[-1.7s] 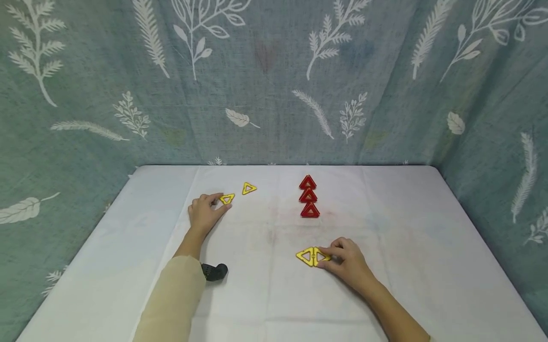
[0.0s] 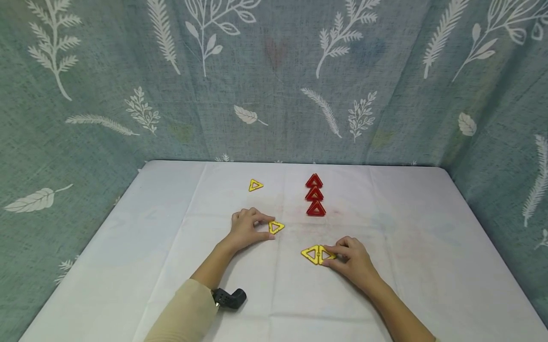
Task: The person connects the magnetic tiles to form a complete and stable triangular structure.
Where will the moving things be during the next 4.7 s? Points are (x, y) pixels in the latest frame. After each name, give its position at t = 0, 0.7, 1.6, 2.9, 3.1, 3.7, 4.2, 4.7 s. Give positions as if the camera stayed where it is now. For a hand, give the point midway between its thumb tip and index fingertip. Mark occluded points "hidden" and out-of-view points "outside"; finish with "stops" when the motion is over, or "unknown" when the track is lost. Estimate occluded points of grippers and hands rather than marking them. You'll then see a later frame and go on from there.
yellow and red triangular magnetic tile: (276, 227) (302, 240) stops
left hand: (265, 227) (291, 240) (296, 243) (254, 196) (246, 188) (245, 180) (245, 180) (246, 185)

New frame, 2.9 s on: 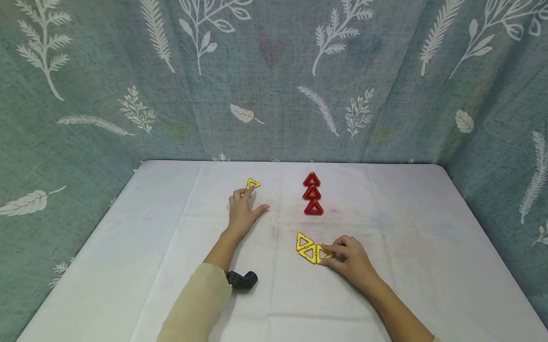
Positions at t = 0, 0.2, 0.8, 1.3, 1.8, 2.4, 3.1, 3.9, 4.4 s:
yellow and red triangular magnetic tile: (253, 183) (253, 183) (252, 185) (251, 185) (252, 188) (258, 199) (264, 212) (273, 234) (278, 247)
left hand: (251, 195) (243, 187) (242, 180) (242, 180) (243, 184) (250, 196) (256, 209) (265, 231) (271, 242)

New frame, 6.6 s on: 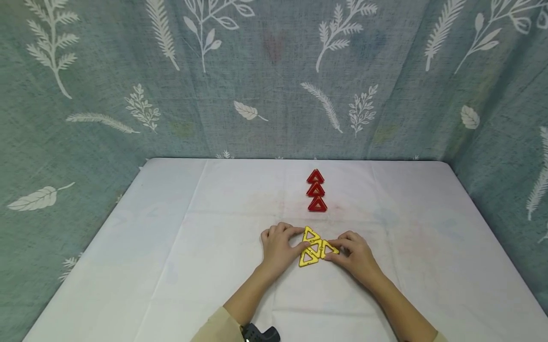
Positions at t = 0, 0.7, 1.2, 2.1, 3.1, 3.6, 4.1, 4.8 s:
yellow and red triangular magnetic tile: (307, 258) (307, 258) (307, 259) (306, 253) (312, 257) (315, 257) (317, 257) (324, 252)
yellow and red triangular magnetic tile: (329, 249) (329, 249) (327, 247) (321, 240) (317, 239) stops
right hand: (315, 251) (317, 251) (319, 250) (310, 239) (305, 238) (306, 240) (307, 240) (315, 252)

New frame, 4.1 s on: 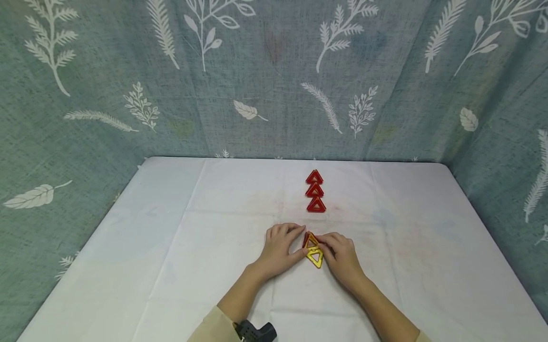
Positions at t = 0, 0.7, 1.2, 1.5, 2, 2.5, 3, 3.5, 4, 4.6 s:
yellow and red triangular magnetic tile: (307, 241) (307, 245) (312, 249) (312, 250) (313, 250) (313, 248) (313, 248) (313, 248) (313, 246) (314, 241)
yellow and red triangular magnetic tile: (316, 257) (323, 253) (326, 249) (326, 248) (325, 246) (321, 246) (321, 246) (321, 246) (320, 244) (320, 240)
left hand: (296, 237) (294, 239) (293, 249) (294, 249) (295, 249) (296, 248) (297, 248) (297, 248) (297, 247) (299, 241)
right hand: (306, 241) (314, 253) (320, 249) (320, 248) (314, 245) (308, 248) (308, 248) (308, 247) (308, 245) (308, 240)

